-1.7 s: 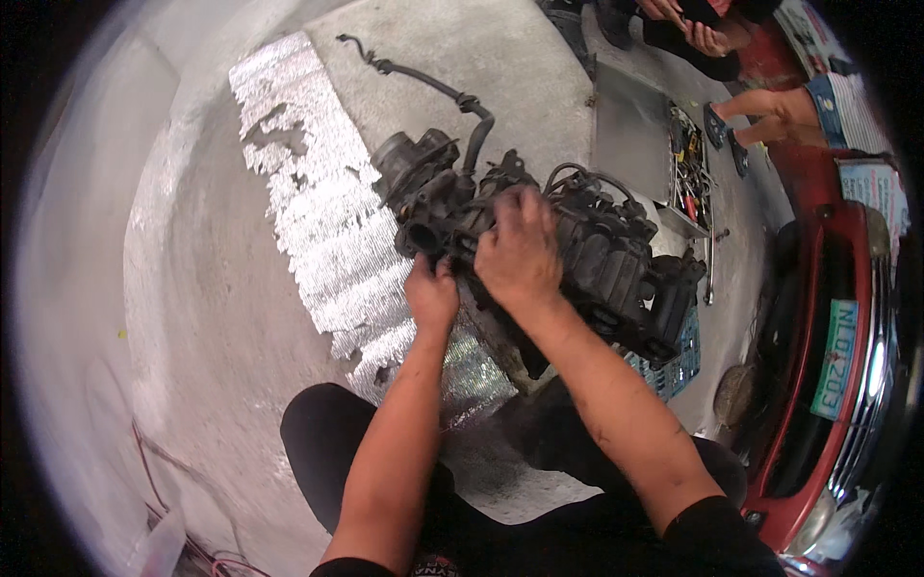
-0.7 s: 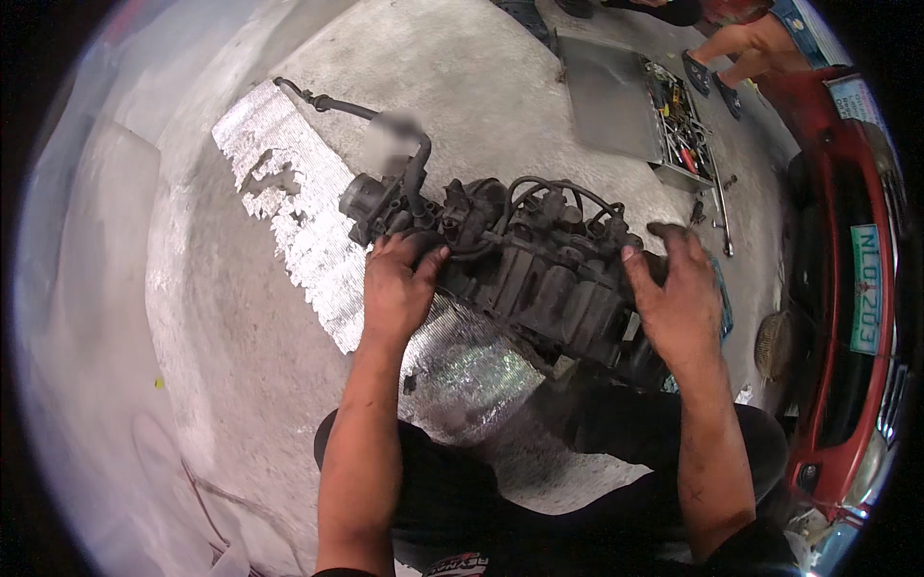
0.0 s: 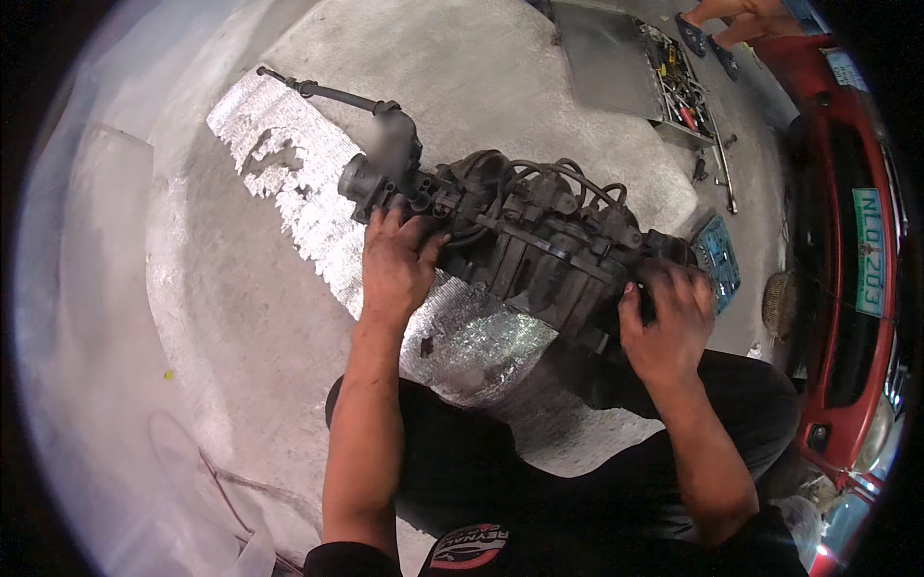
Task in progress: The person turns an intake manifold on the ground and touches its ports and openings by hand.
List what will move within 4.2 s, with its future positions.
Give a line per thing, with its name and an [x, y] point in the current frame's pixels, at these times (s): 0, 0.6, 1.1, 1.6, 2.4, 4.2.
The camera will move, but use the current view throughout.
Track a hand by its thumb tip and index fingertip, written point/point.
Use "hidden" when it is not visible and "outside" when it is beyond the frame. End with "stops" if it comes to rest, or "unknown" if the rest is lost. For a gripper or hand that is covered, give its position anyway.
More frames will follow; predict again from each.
black intake manifold: [523, 248] [528, 249] [526, 253] [516, 264] [531, 278] [521, 292]
left hand: [443, 239]/[432, 222] [447, 243]/[420, 224] [437, 245]/[401, 230] [421, 265]/[389, 259] [497, 331]/[464, 343] [506, 318]/[448, 270]
right hand: [632, 291]/[647, 272] [616, 316]/[639, 270] [608, 342]/[625, 289] [602, 369]/[583, 353] [579, 439]/[556, 428] [583, 473]/[555, 461]

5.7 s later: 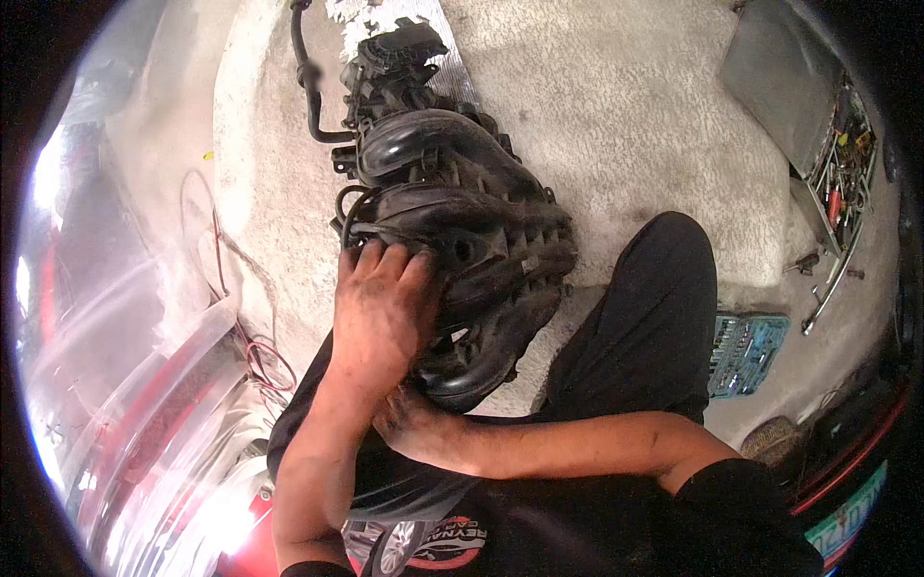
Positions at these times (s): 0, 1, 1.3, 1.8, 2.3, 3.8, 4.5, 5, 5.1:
black intake manifold: [450, 238] [453, 236] [451, 236] [442, 221] [439, 229] [550, 137] [551, 155] [597, 130] [598, 129]
left hand: [433, 289]/[422, 264] [353, 288]/[331, 290] [338, 288]/[324, 288] [217, 326]/[203, 303] [199, 368]/[178, 336] [610, 224]/[589, 199] [631, 211]/[561, 207] [652, 324]/[626, 285] [612, 374]/[599, 331]
right hand: [389, 422]/[375, 391] [384, 416]/[382, 382] [388, 416]/[383, 384] [426, 417]/[417, 396] [506, 390]/[478, 378] [727, 222]/[725, 203] [753, 195]/[732, 187] [754, 162]/[736, 162] [756, 163]/[740, 164]

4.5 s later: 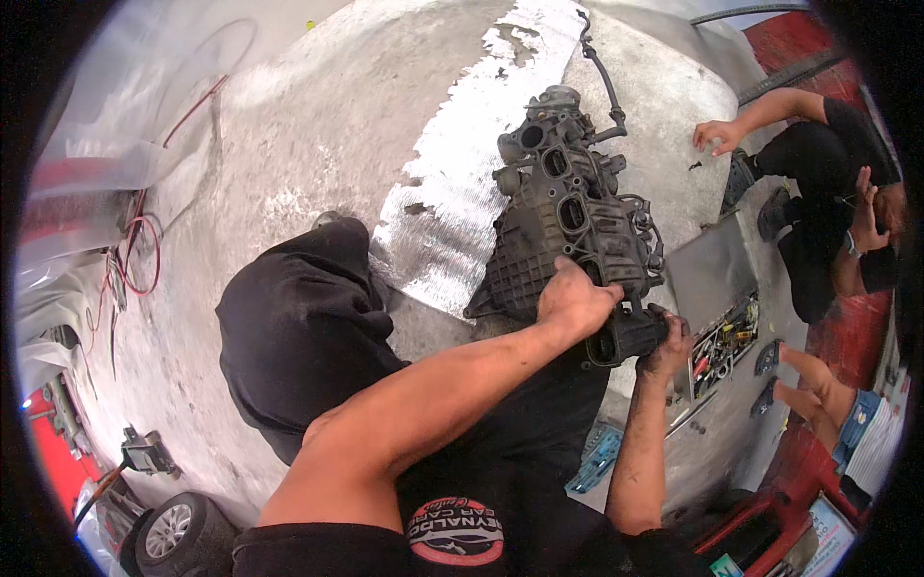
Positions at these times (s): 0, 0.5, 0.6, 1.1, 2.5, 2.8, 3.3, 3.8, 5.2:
black intake manifold: [570, 238] [569, 247] [568, 246] [594, 246] [576, 237] stops
left hand: [613, 288]/[558, 270] [591, 363]/[575, 336] [574, 378]/[568, 349] [353, 101]/[344, 63] [302, 189]/[306, 144] [307, 205]/[310, 163] [315, 196]/[321, 157] [327, 189]/[328, 152] [323, 191]/[328, 155]
right hand: [669, 313]/[655, 307] [660, 311]/[647, 307] [659, 313]/[648, 310] [671, 306]/[659, 303] [594, 261]/[614, 245] [591, 262]/[612, 248] [591, 258]/[609, 252] [597, 256]/[616, 245] [589, 256]/[607, 245]

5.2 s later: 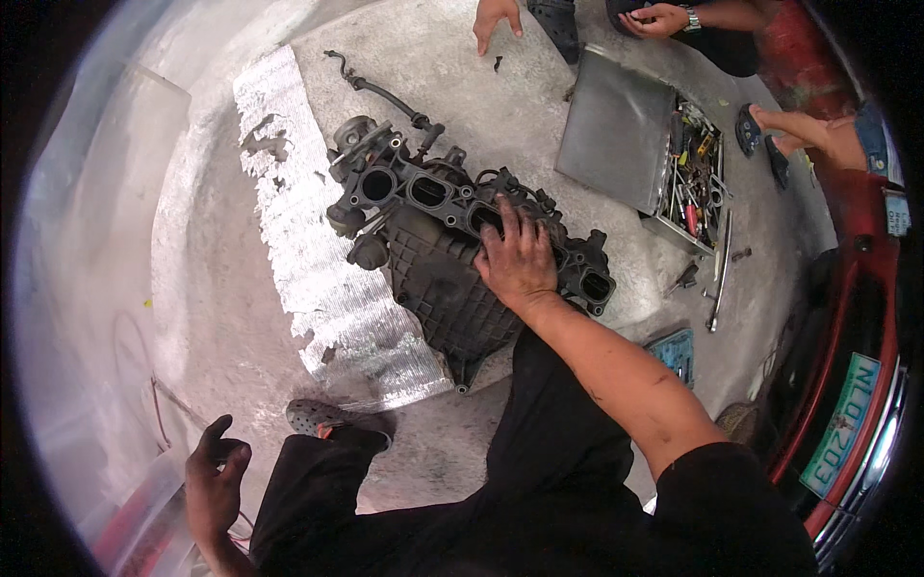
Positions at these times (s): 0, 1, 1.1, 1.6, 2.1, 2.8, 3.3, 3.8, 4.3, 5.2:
left hand: [242, 455]/[225, 422] [244, 459]/[224, 426] [247, 461]/[226, 428] [247, 460]/[227, 428] [250, 461]/[229, 429] [249, 467]/[228, 435] [250, 469]/[229, 438] [253, 477]/[231, 443] [252, 470]/[234, 433] [333, 417]/[302, 394]
right hand: [484, 254]/[489, 228] [460, 234]/[471, 191] [433, 200]/[449, 164] [435, 187]/[446, 164] [427, 217]/[437, 192] [431, 190]/[441, 181] [438, 183]/[444, 172] [438, 217]/[443, 184] [437, 214]/[435, 197] [518, 233]/[550, 190]

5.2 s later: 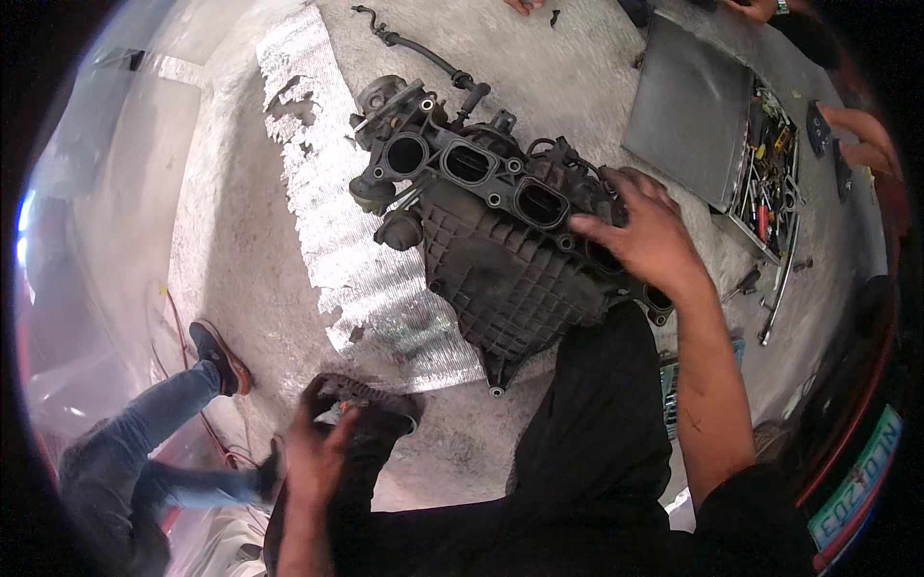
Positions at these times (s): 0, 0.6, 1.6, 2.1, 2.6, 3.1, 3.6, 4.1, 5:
left hand: [351, 412]/[322, 382] [456, 169]/[414, 209] [449, 174]/[416, 208] [455, 176]/[425, 209] [454, 234]/[445, 179] [468, 228]/[445, 176] [457, 216]/[446, 174] [453, 213]/[453, 196] [483, 204]/[462, 168]
right hand: [577, 222]/[617, 172] [617, 250]/[640, 234] [581, 227]/[611, 186] [527, 242]/[522, 216] [527, 237]/[526, 215] [527, 234]/[532, 212] [533, 231]/[540, 202] [540, 204]/[558, 174] [547, 204]/[563, 178]

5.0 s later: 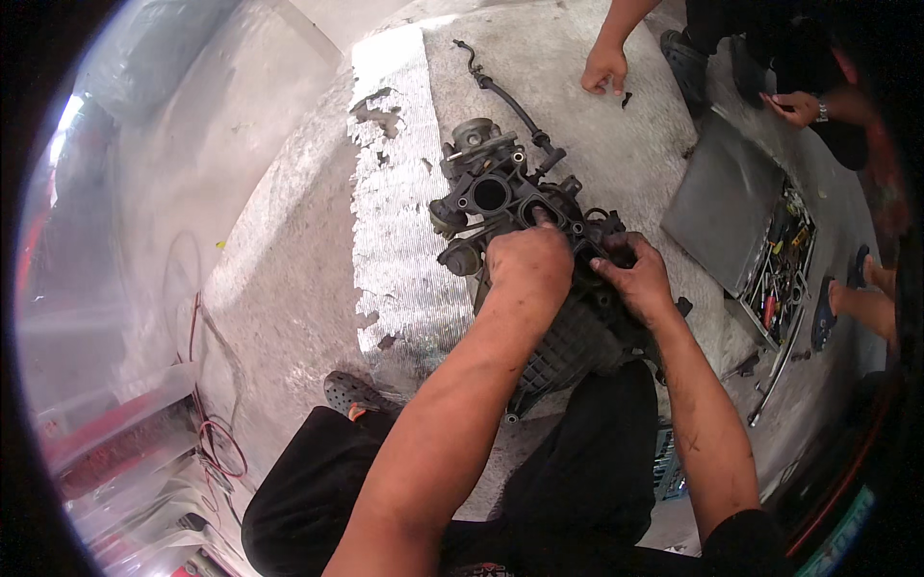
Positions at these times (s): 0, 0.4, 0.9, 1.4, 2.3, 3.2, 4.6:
left hand: [543, 253]/[531, 217] [541, 255]/[540, 246] [568, 258]/[565, 255] [593, 262]/[574, 252] [571, 255]/[567, 245] [543, 342]/[515, 300] [546, 339]/[518, 296]

